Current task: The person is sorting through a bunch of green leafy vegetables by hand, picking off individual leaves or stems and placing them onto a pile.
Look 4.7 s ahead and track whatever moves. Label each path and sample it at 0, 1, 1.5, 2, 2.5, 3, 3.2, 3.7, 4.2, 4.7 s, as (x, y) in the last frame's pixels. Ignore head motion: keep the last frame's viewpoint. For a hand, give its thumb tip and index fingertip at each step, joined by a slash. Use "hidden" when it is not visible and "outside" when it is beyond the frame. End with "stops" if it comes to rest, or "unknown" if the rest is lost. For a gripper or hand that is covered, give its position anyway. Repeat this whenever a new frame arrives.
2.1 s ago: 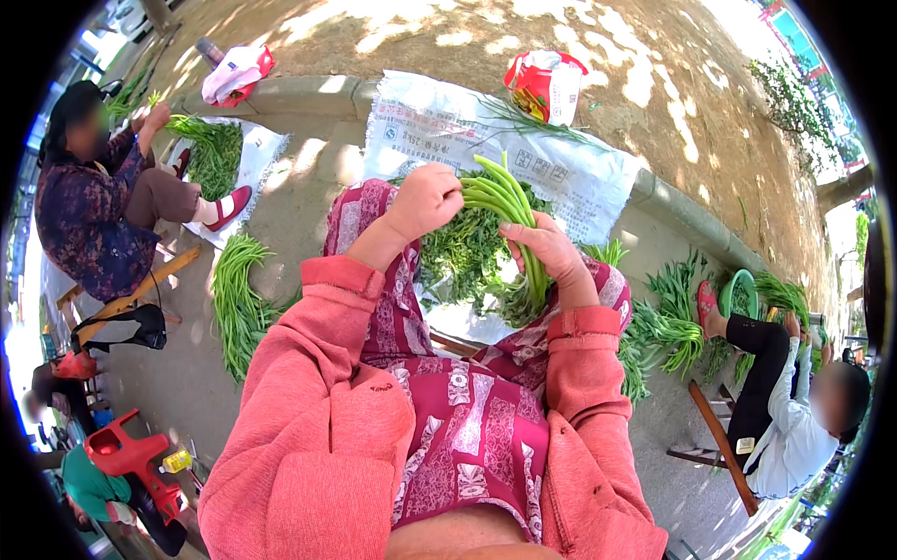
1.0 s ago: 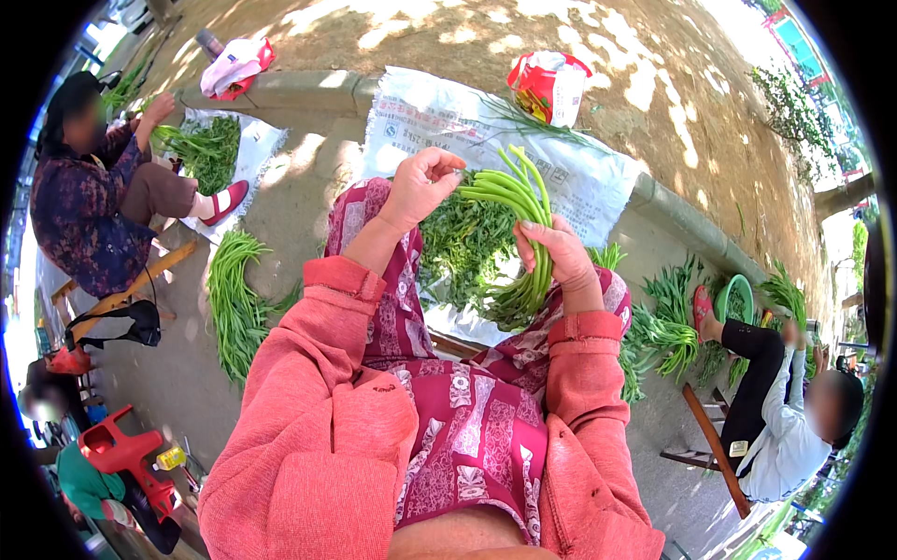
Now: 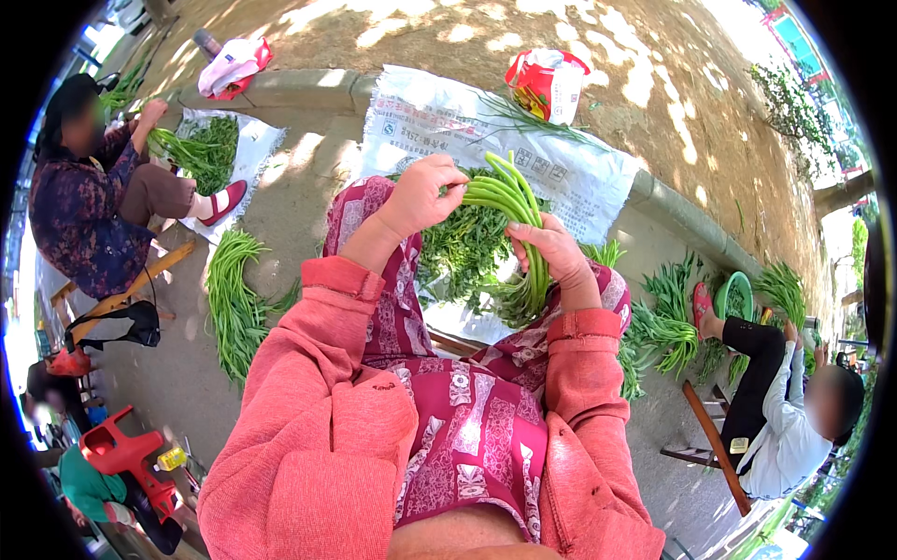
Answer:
bunch of long green leafy stems: (527, 217) (520, 218) (538, 215) (531, 215) (529, 217) (526, 218) (549, 215) (542, 214) (531, 217) (528, 220)
left hand: (462, 191)/(465, 185) (453, 171)/(455, 170) (456, 154)/(457, 155) (470, 182)/(472, 173) (464, 186)/(469, 179) (465, 181)/(462, 178) (447, 159)/(446, 158) (458, 163)/(453, 170) (473, 184)/(475, 177) (465, 193)/(464, 191)
right hand: (512, 224)/(511, 232) (502, 223)/(500, 230) (525, 220)/(520, 230) (517, 223)/(514, 230) (514, 224)/(511, 230) (509, 224)/(508, 227) (536, 222)/(530, 226) (530, 219)/(525, 228) (515, 223)/(513, 229) (510, 228)/(509, 231)

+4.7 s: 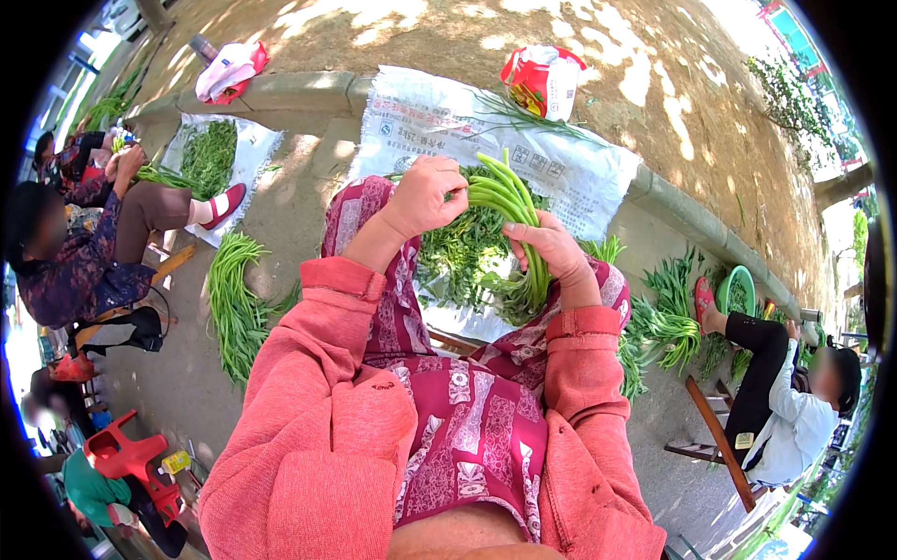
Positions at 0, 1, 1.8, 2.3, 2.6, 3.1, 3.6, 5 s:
left hand: (461, 193)/(460, 190) (428, 152)/(434, 156) (456, 163)/(459, 169) (466, 188)/(469, 184) (463, 191)/(466, 186) (461, 184)/(461, 181) (448, 162)/(445, 168) (460, 185)/(460, 183)
right hand: (507, 226)/(506, 230) (507, 222)/(505, 230) (512, 224)/(509, 229) (500, 230)/(495, 230) (499, 232)/(495, 232) (495, 233)/(496, 235) (526, 219)/(522, 230) (500, 225)/(499, 229)

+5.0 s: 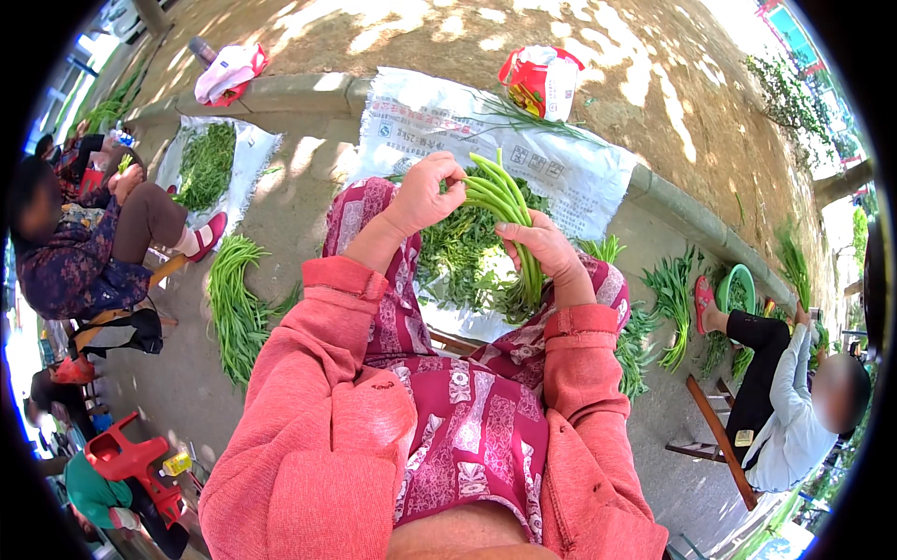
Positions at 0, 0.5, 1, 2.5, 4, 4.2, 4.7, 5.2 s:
bunch of long green leafy stems: (519, 220) (516, 217) (535, 221) (506, 215) (535, 229) (532, 231) (519, 234) (515, 232)
left hand: (460, 185)/(459, 183) (458, 179)/(458, 176) (449, 164)/(443, 164) (448, 191)/(451, 183) (461, 174)/(454, 173) (461, 178)/(452, 177) (478, 207)/(479, 196) (465, 199)/(469, 195)
right hand: (499, 225)/(498, 229) (497, 222)/(497, 227) (521, 225)/(518, 233) (485, 222)/(487, 226) (520, 231)/(516, 240) (518, 234)/(514, 241) (501, 239)/(501, 245) (495, 237)/(495, 241)

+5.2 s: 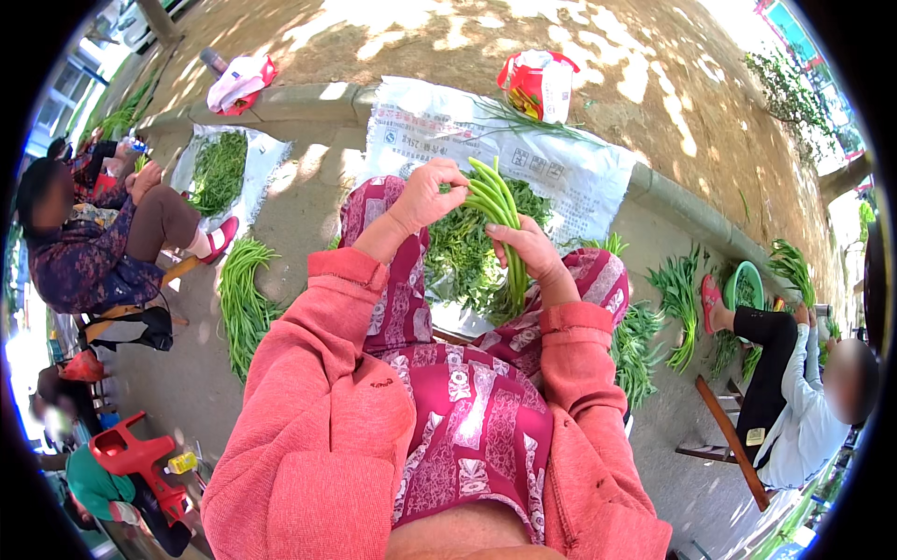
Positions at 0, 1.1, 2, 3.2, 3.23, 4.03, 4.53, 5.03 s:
bunch of long green leafy stems: (509, 223) (511, 211) (504, 213) (516, 214) (516, 214) (513, 217) (511, 217) (528, 213)
left hand: (460, 192)/(464, 189) (453, 184)/(457, 180) (448, 180)/(443, 179) (458, 182)/(463, 171) (458, 183)/(464, 173) (456, 195)/(457, 192) (443, 170)/(443, 170) (447, 168)/(442, 166)
right hand: (490, 227)/(491, 232) (495, 215)/(495, 221) (486, 218)/(486, 219) (502, 217)/(502, 226) (501, 217)/(502, 226) (496, 221)/(496, 228) (496, 220)/(496, 228) (515, 215)/(512, 224)

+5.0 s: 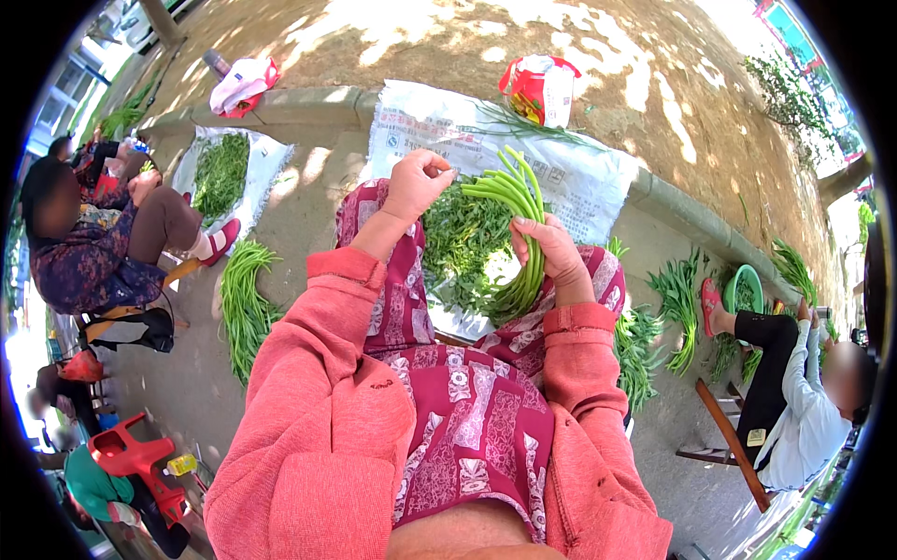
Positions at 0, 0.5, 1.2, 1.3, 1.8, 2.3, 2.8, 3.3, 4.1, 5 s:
bunch of long green leafy stems: (531, 217) (521, 220) (515, 221) (515, 221) (513, 220) (551, 215) (534, 217) (518, 221) (512, 223) (536, 214)
left hand: (451, 172)/(445, 170) (467, 192)/(470, 190) (461, 195)/(458, 194) (460, 193)/(457, 192) (461, 189)/(459, 187) (442, 168)/(439, 168) (456, 176)/(452, 171) (467, 195)/(469, 188) (461, 198)/(460, 196) (438, 155)/(438, 156)
right hand: (518, 218)/(515, 227) (504, 222)/(504, 230) (498, 226)/(498, 231) (497, 227)/(497, 231) (497, 224)/(496, 230) (545, 213)/(539, 228) (522, 218)/(520, 231) (502, 223)/(500, 232) (495, 227)/(495, 235) (523, 215)/(519, 224)

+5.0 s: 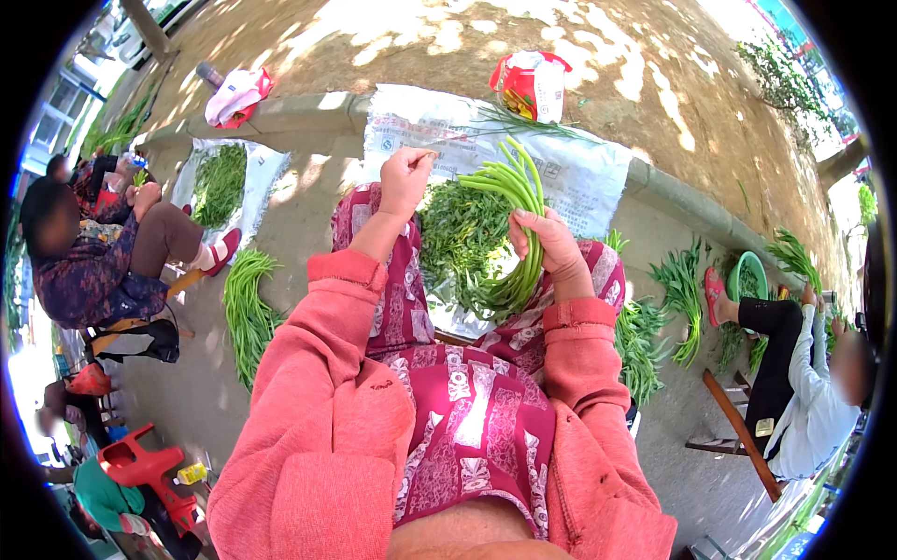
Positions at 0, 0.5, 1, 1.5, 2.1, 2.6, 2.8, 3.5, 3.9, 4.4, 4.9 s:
bunch of long green leafy stems: (530, 210) (520, 214) (513, 216) (528, 211) (515, 216) (512, 218) (511, 219) (516, 218) (521, 214) (514, 218) (510, 219)
left hand: (431, 155)/(431, 157) (461, 188)/(460, 181) (460, 193)/(458, 189) (443, 172)/(437, 171) (458, 189)/(463, 179) (460, 197)/(462, 192) (459, 199)/(461, 195) (435, 163)/(432, 164) (458, 185)/(457, 179) (465, 197)/(466, 192) (461, 197)/(458, 197)
right hand: (517, 212)/(513, 221) (505, 217)/(504, 226) (496, 221)/(496, 228) (513, 214)/(509, 223) (500, 219)/(499, 228) (494, 222)/(494, 230) (493, 223)/(494, 232) (499, 222)/(498, 229) (507, 217)/(504, 225) (498, 222)/(497, 230) (493, 224)/(493, 232)

